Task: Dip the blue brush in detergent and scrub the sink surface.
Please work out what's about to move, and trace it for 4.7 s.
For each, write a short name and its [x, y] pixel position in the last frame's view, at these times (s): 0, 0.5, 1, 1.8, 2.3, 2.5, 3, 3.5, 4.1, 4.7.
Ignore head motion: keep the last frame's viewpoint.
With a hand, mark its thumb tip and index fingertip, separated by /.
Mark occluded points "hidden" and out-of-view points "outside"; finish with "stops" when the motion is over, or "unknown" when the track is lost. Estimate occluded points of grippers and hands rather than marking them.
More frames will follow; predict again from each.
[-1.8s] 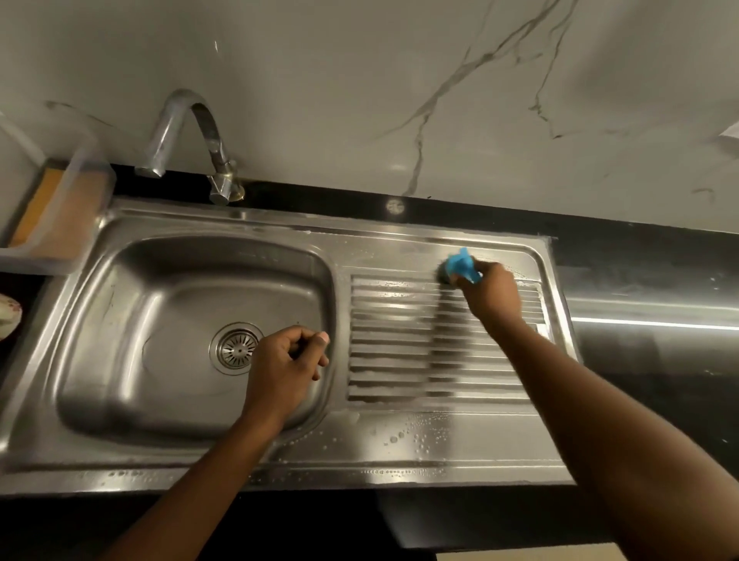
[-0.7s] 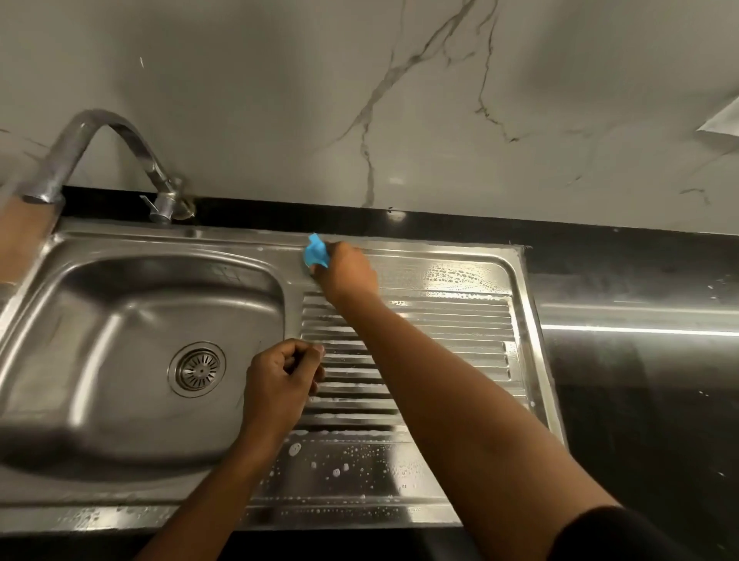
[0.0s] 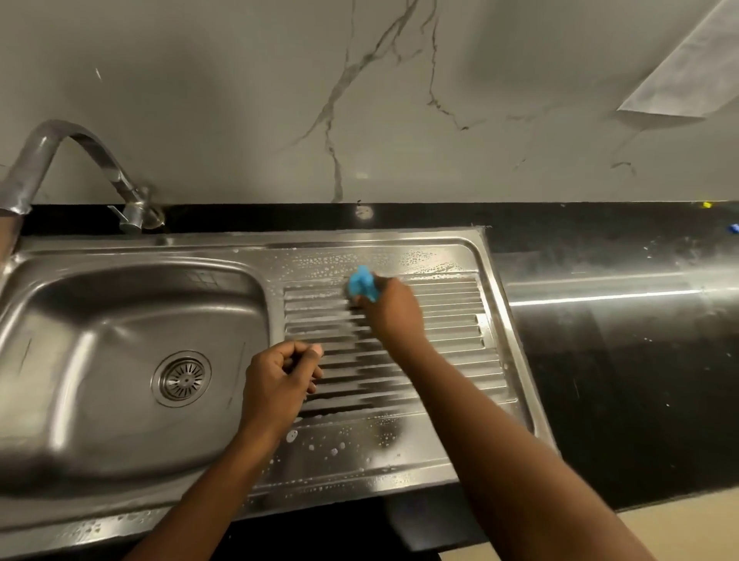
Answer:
blue scrub brush: [363, 285] [350, 273] [250, 264] [92, 261] [37, 257] [30, 269] [6, 286] [3, 285] outside outside
left hand: [318, 347]/[322, 360] [254, 369]/[260, 384] [105, 406]/[108, 426] [0, 404]/outside outside outside outside outside outside outside
right hand: [353, 293]/[362, 287] [344, 283]/[356, 266] [247, 272]/[262, 247] [92, 272]/[103, 239] [29, 269]/[51, 241] [29, 279]/[47, 252] outside/[23, 271] outside/[18, 271] outside outside

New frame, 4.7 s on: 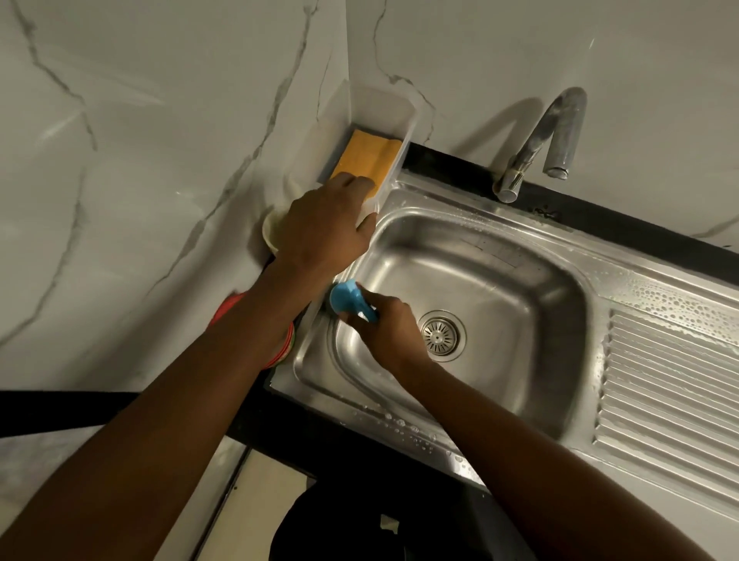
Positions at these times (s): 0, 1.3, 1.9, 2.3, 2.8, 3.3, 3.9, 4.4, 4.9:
blue scrub brush: [349, 300] [458, 421] [431, 409] [279, 332] [242, 327] [360, 330] [389, 266] [373, 285] [379, 274]
left hand: [372, 209]/[364, 181] [372, 362]/[370, 351] [347, 405]/[342, 393] [258, 393]/[256, 387] [233, 381]/[234, 382] [312, 353]/[314, 355] [336, 345]/[344, 342] [357, 327]/[361, 324] [358, 330]/[363, 330]
right hand: [344, 312]/[355, 283] [464, 442]/[463, 412] [430, 429]/[431, 402] [289, 343]/[280, 313] [250, 331]/[246, 304] [358, 325]/[365, 329] [383, 253]/[377, 273] [374, 278]/[369, 291] [376, 276]/[381, 277]

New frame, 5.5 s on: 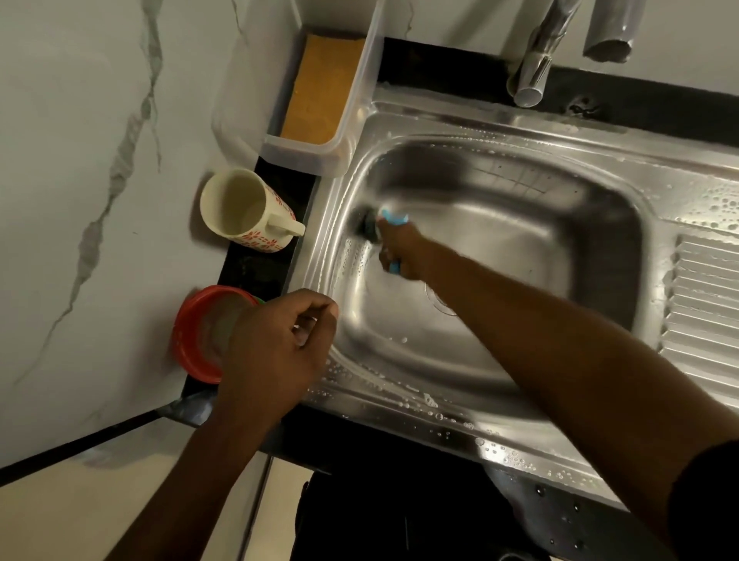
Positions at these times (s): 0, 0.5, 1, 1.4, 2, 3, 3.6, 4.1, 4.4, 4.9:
blue scrub brush: [383, 226] [364, 327] [380, 334] [391, 342] [423, 357] [456, 364] [471, 375] [539, 379] [473, 374] [534, 380]
left hand: [332, 307]/[336, 308] [322, 310]/[322, 310] [325, 324]/[329, 324] [334, 327]/[337, 329] [356, 332]/[360, 334] [356, 338]/[361, 340] [374, 341]/[380, 344] [384, 343]/[389, 346] [391, 345]/[395, 347] [403, 351]/[406, 352]
right hand: [379, 213]/[381, 233] [360, 325]/[374, 336] [369, 334]/[390, 343] [375, 339]/[400, 350] [407, 350]/[430, 363] [436, 363]/[445, 348] [448, 371]/[467, 363] [524, 383]/[541, 379] [459, 370]/[475, 372] [519, 381]/[545, 383]

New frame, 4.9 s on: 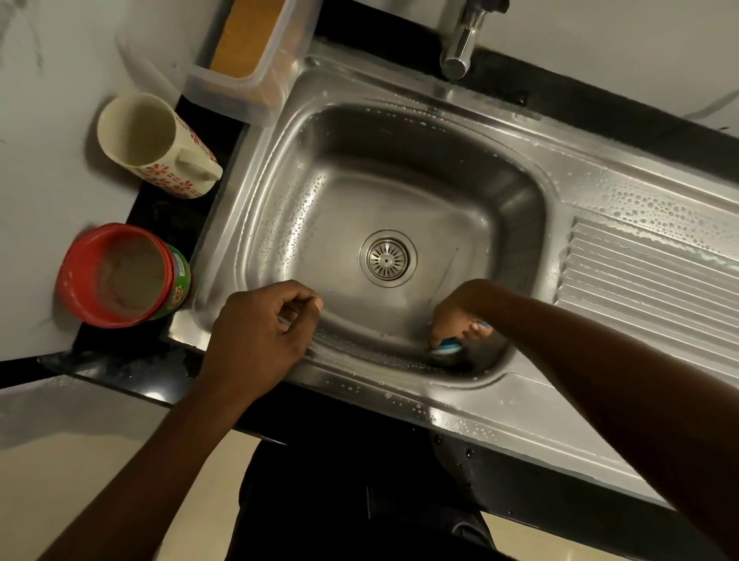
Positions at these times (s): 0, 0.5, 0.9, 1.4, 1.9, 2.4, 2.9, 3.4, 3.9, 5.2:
blue scrub brush: [448, 346] [442, 343] [458, 348] [367, 307] [148, 239] [99, 278] [266, 230] [430, 158] [442, 175] [395, 178]
left hand: [316, 301]/[320, 304] [318, 308]/[320, 310] [312, 301]/[315, 305] [253, 309]/[259, 313] [116, 335]/[122, 329] [70, 343]/[92, 340] [207, 315]/[213, 317] [312, 282]/[316, 287] [336, 273]/[340, 278] [335, 252]/[339, 260]
right hand: [435, 346]/[457, 348] [431, 343]/[450, 348] [444, 351]/[466, 347] [343, 303]/[367, 308] [139, 240]/[158, 221] [90, 282]/[90, 252] [263, 228]/[268, 206] [431, 178]/[447, 150] [458, 196]/[454, 166] [408, 191]/[401, 163]

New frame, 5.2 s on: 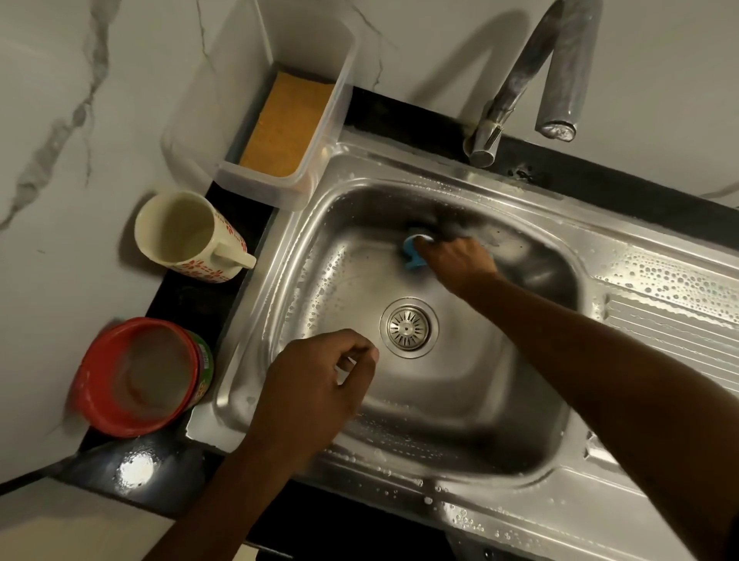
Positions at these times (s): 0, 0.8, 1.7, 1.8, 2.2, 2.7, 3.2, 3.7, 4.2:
blue scrub brush: [417, 250] [363, 207] [343, 245] [346, 228] [336, 258] [348, 230] [456, 250] [482, 237] [437, 246]
left hand: [374, 347]/[375, 352] [378, 342]/[381, 347] [342, 342]/[346, 345] [346, 345]/[347, 347] [343, 344]/[344, 348] [332, 352]/[337, 355] [356, 351]/[358, 358] [380, 343]/[382, 349] [365, 349]/[367, 354]
right hand: [430, 263]/[422, 236] [385, 225]/[376, 199] [352, 232]/[337, 247] [357, 219]/[337, 235] [342, 244]/[335, 265] [354, 219]/[344, 237] [461, 236]/[449, 251] [497, 239]/[495, 247] [445, 239]/[448, 255]

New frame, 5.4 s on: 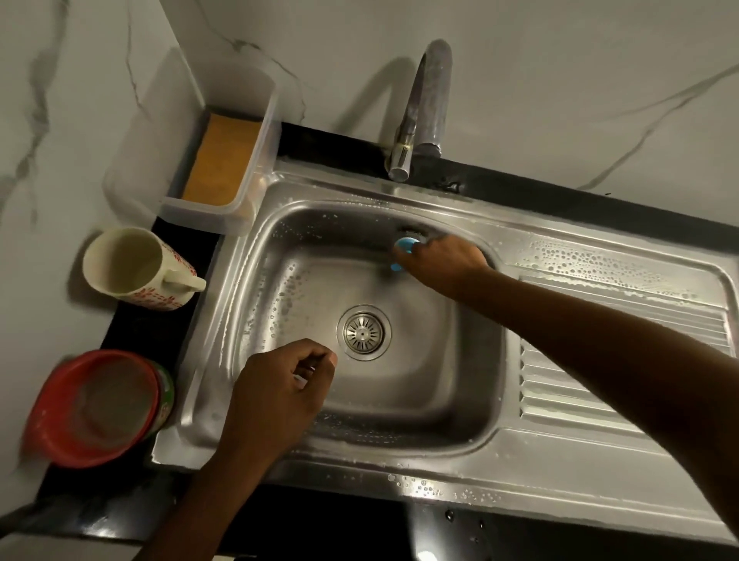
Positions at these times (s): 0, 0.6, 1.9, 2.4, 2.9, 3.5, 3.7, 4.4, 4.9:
blue scrub brush: [405, 251] [413, 255] [228, 302] [73, 416] [71, 401] [440, 381] [458, 399] [473, 392] [460, 396]
left hand: [331, 355]/[334, 359] [339, 368]/[343, 374] [200, 425]/[208, 425] [60, 498]/[78, 489] [78, 497]/[89, 495] [307, 420]/[311, 425] [341, 408]/[343, 413] [367, 405]/[366, 407] [364, 396]/[365, 403]
right hand: [415, 268]/[398, 234] [429, 278]/[415, 255] [232, 319]/[233, 290] [78, 418]/[64, 381] [71, 399]/[95, 385] [437, 389]/[443, 370] [452, 409]/[453, 374] [475, 395]/[482, 373] [465, 399]/[471, 380]

